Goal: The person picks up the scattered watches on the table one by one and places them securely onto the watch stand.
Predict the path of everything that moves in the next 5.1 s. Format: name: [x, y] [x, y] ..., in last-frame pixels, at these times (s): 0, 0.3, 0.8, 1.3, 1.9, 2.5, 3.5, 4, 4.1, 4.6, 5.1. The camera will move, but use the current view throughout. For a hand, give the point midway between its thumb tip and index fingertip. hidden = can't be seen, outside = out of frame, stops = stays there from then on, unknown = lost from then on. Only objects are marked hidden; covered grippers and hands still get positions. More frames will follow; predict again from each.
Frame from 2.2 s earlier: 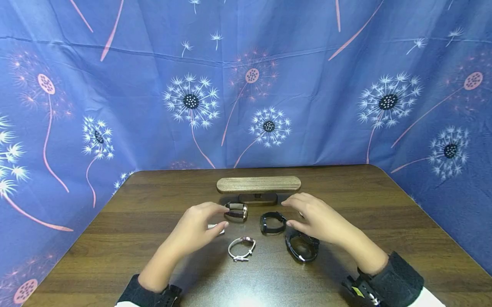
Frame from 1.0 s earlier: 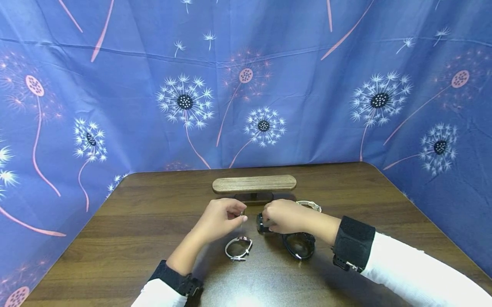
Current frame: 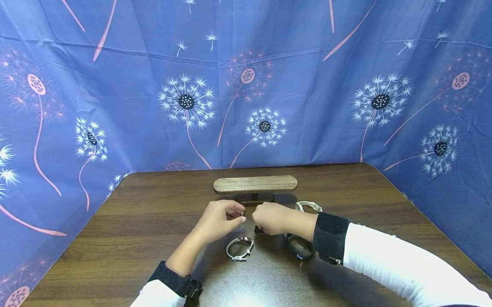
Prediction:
black watch with round dark dial: [259, 229] [260, 227] [260, 223] [261, 216] [258, 190] [260, 187] [258, 186] [255, 186] [254, 186] [238, 185] [225, 181]
left hand: [249, 217] [250, 217] [249, 218] [249, 215] [251, 197] [261, 188] [264, 187] [260, 187] [259, 187] [243, 185] [229, 182]
right hand: [269, 230] [270, 227] [271, 222] [275, 215] [272, 195] [273, 193] [273, 192] [269, 196] [269, 197] [289, 184] [312, 173]

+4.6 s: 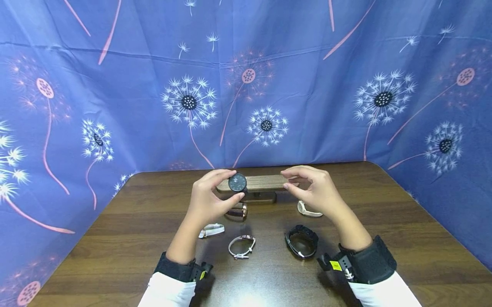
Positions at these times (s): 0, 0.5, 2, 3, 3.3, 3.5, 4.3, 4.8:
black watch with round dark dial: [238, 183] [225, 180] [204, 181] [216, 184] [219, 184] [222, 185] [232, 186] [240, 185]
left hand: [244, 184] [229, 180] [207, 182] [219, 184] [223, 184] [226, 185] [237, 185] [244, 186]
right hand: [289, 182] [312, 171] [311, 182] [299, 183] stops

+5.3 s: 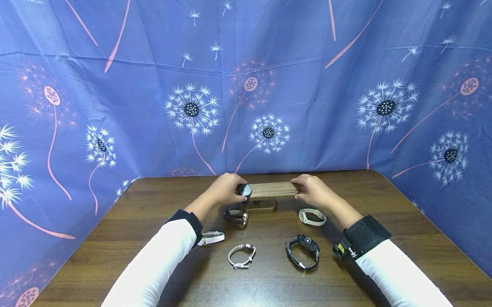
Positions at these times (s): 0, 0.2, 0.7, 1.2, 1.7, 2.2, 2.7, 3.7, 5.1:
white watch with round white dial: [211, 238] [211, 238] [211, 238] [211, 238] [211, 238] [211, 238] [211, 238] [210, 238] [222, 227]
left hand: [251, 194] [252, 194] [255, 195] [256, 194] [252, 192] [239, 197] [233, 212] [206, 239] [227, 229]
right hand: [299, 190] [299, 190] [299, 189] [299, 190] [301, 189] [308, 193] [309, 206] [307, 224] [303, 224]

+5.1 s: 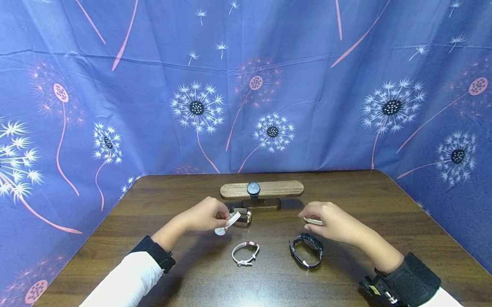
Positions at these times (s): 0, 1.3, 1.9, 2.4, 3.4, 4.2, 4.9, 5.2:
white watch with round white dial: [226, 225] [252, 198] [254, 190] [262, 190] [272, 209] [268, 201] [266, 194] [268, 195]
left hand: [231, 226] [253, 192] [251, 186] [258, 190] [269, 213] [267, 210] [269, 206] [270, 207]
right hand: [308, 223] [271, 205] [266, 204] [275, 195] [284, 212] [282, 200] [271, 196] [273, 195]

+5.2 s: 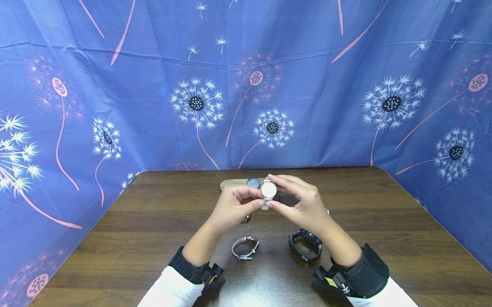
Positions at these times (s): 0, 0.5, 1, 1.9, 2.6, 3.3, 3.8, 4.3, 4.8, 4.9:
white watch with round white dial: [268, 191] [272, 189] [272, 189] [313, 169] [320, 174] [310, 183] [306, 183] [302, 184] stops
left hand: [270, 202] [271, 202] [272, 204] [240, 183] [225, 183] [222, 186] [226, 188] [230, 189] stops
right hand: [273, 191] [276, 189] [276, 189] [320, 167] [326, 172] [317, 181] [312, 182] [308, 185] stops

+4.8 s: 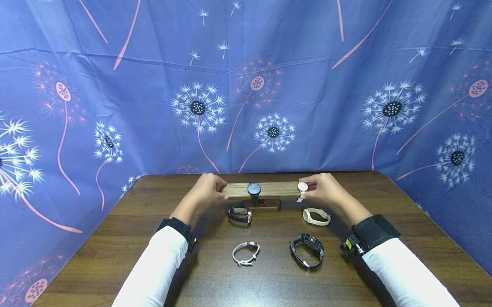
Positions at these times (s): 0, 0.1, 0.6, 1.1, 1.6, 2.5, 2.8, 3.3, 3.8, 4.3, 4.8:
white watch with round white dial: [302, 189] [301, 189] [300, 188] [293, 188] [293, 189] [275, 189] [273, 189] [268, 189] stops
right hand: [307, 190] [306, 190] [304, 190] [297, 191] [299, 191] [280, 192] [278, 193] [274, 192] [274, 193] [274, 194] [278, 191]

